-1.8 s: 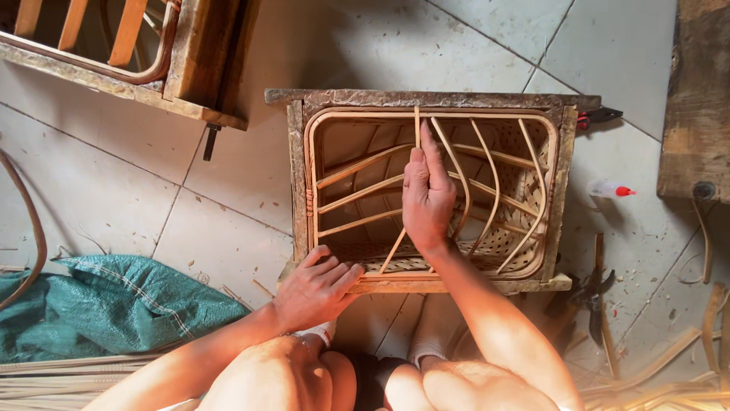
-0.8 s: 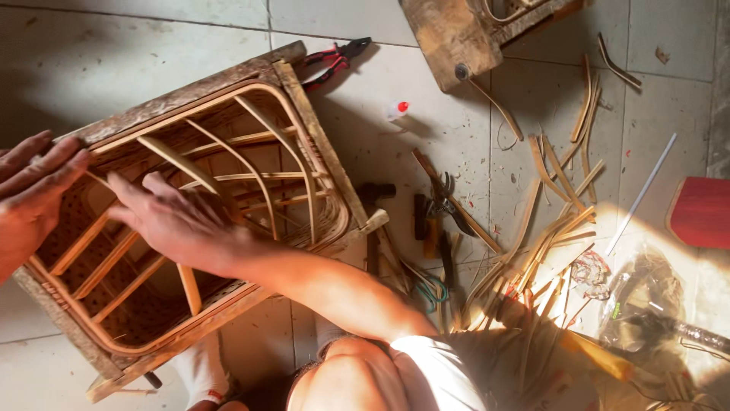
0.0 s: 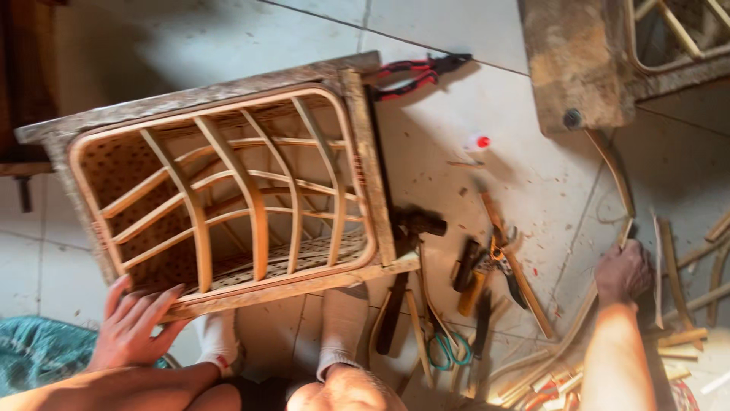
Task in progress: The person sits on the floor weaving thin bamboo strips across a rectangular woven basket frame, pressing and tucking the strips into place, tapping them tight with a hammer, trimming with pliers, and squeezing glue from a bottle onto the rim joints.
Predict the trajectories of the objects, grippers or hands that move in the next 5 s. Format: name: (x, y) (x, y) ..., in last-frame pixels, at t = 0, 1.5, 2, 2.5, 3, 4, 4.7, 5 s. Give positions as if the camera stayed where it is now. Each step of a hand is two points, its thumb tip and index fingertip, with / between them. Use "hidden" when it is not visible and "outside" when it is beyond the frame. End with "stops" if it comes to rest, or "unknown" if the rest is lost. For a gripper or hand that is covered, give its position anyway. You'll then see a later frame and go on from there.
wide bamboo strip: (597, 288) (213, 218) (222, 226) (166, 201) stops
hammer with dark handle: (401, 268) (401, 268) (401, 268) (401, 268) (442, 246) (340, 305) (288, 286) (210, 303)
left hand: (183, 317)/(175, 287) (163, 136)/(160, 103) (148, 148)/(160, 110) (197, 321)/(215, 292) (189, 314)/(222, 289) (205, 309)/(219, 280) (162, 262)/(142, 226) (138, 237)/(153, 216)
right hand: (618, 235)/(628, 239) (172, 160)/(171, 125) (172, 173)/(171, 132) (469, 296)/(478, 284) (424, 256)/(441, 248) (364, 313)/(354, 283) (315, 302)/(296, 267) (237, 317)/(219, 282)

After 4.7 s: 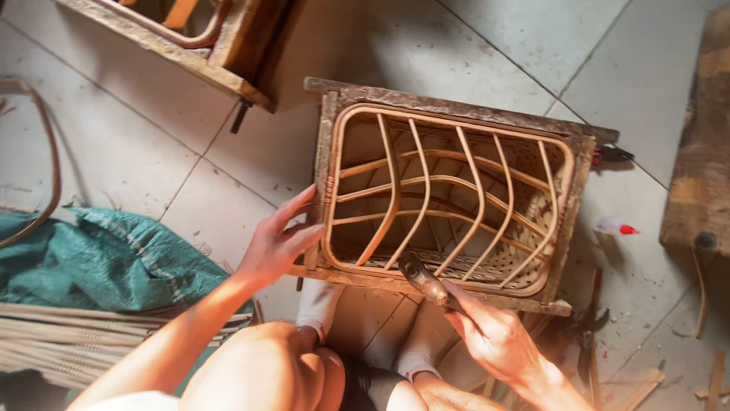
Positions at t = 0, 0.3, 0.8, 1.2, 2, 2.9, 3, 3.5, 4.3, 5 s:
hammer with dark handle: (445, 299) (354, 285) (359, 194) (562, 140) (599, 162) (467, 131) (460, 125) (405, 109) (552, 336) (576, 276)
left hand: (320, 232)/(314, 192) (288, 197)/(295, 181) (294, 179)/(295, 163) (447, 62)/(407, 96) (439, 73)/(395, 104) (324, 214)/(312, 173) (327, 216)/(313, 175) (334, 216)/(319, 178) (321, 335)/(358, 281) (311, 281)/(354, 273)
right hand: (447, 320)/(444, 284) (371, 306)/(366, 269) (380, 213)/(379, 183) (551, 166)/(544, 163) (598, 185)/(597, 164) (475, 158)/(481, 121) (465, 153)/(469, 115) (418, 128)/(416, 90) (550, 360)/(557, 341) (576, 301)/(571, 292)

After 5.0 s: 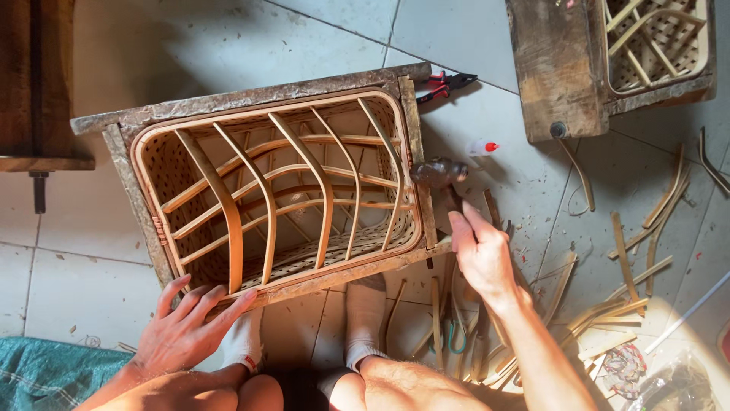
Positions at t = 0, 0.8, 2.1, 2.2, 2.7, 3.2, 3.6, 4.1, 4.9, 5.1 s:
hammer with dark handle: (453, 199) (376, 298) (409, 301) stops
red and black pliers: (443, 86) (443, 86) (443, 86) (443, 86) (443, 86) (443, 86) (440, 86) (445, 85) (422, 133) (420, 131)
left hand: (215, 314)/(251, 287) (243, 305)/(235, 285) (298, 111)/(287, 93) (295, 113)/(284, 99) (290, 110)/(275, 99) (300, 101)/(294, 93) (313, 107)/(299, 89) (324, 116)/(314, 84) (373, 105)/(369, 81) (368, 104)/(370, 78)
right hand: (460, 221)/(456, 215) (391, 312)/(384, 282) (424, 314)/(430, 305) (450, 317)/(461, 308) (422, 343)/(427, 334) (463, 204)/(471, 191) (409, 56)/(470, 47) (423, 90)/(458, 79) (442, 161)/(428, 157) (439, 157)/(425, 152)

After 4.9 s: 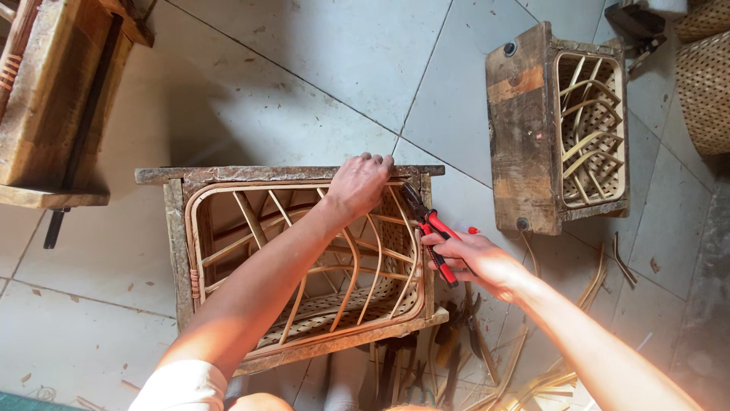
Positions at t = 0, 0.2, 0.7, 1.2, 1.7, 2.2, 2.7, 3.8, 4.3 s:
hammer with dark handle: (390, 360) (390, 360) (390, 360) (390, 360) (390, 360) (390, 360) (392, 360) (421, 358) (402, 337)
red and black pliers: (431, 226) (430, 225) (429, 226) (427, 223) (464, 222) (444, 267) stops
left hand: (382, 187)/(381, 168) (377, 186)/(383, 166) (374, 187)/(381, 167) (372, 173)/(364, 170) (308, 132)/(283, 157) (228, 379)/(239, 352) (198, 375)/(247, 347) (225, 369)/(261, 339) (242, 364)/(245, 333)
right hand: (442, 249)/(426, 241) (440, 246)/(424, 236) (440, 246)/(433, 251) (436, 246)/(422, 250) (459, 246)/(452, 248) (439, 286)/(448, 279) (379, 366)/(392, 354) (405, 358)/(408, 339) (397, 341)/(393, 329)

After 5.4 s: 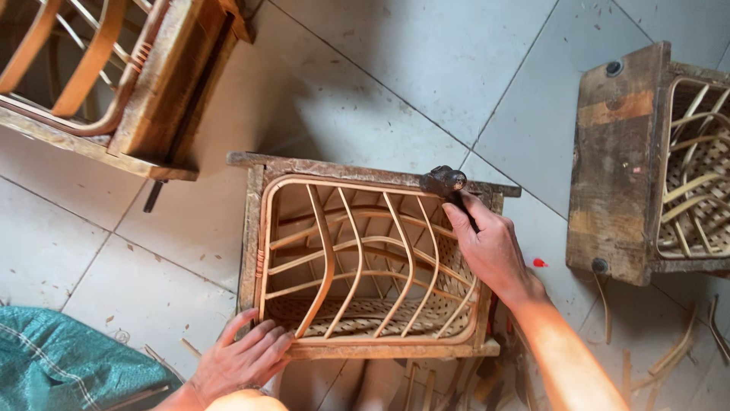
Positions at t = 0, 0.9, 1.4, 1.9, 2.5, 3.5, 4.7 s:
hammer with dark handle: (456, 202) (348, 187) (276, 218) (279, 210) (287, 395) (506, 365) (442, 387)
left hand: (287, 354)/(287, 331) (302, 351)/(292, 320) (219, 277)/(227, 259) (216, 275)/(228, 258) (208, 283)/(220, 263) (270, 355)/(295, 337) (263, 342)/(272, 314)
right hand: (450, 209)/(453, 191) (348, 194)/(348, 166) (285, 216)/(284, 194) (288, 212)/(288, 195) (310, 399)/(303, 361) (491, 364)/(485, 370) (431, 384)/(451, 374)

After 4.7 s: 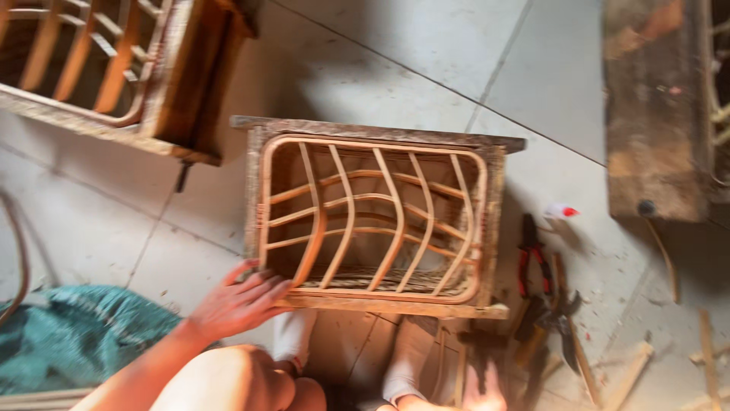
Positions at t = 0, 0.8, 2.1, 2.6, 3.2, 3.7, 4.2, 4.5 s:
small glue bottle with red cap: (559, 211) (561, 207) (346, 131) (347, 132) (382, 138) (418, 144) (442, 149) (473, 155)
left hand: (287, 306)/(290, 278) (248, 239)/(241, 218) (299, 151)/(245, 93) (297, 152)/(244, 92) (294, 155)/(239, 93) (289, 155)/(237, 92) stops
right hand: (471, 355)/(494, 345) (539, 204)/(582, 193) (364, 156)/(362, 120) (370, 153)/(365, 121) (398, 160)/(400, 128) (429, 166)/(434, 133) (450, 170)/(456, 141) (474, 176)/(486, 145)

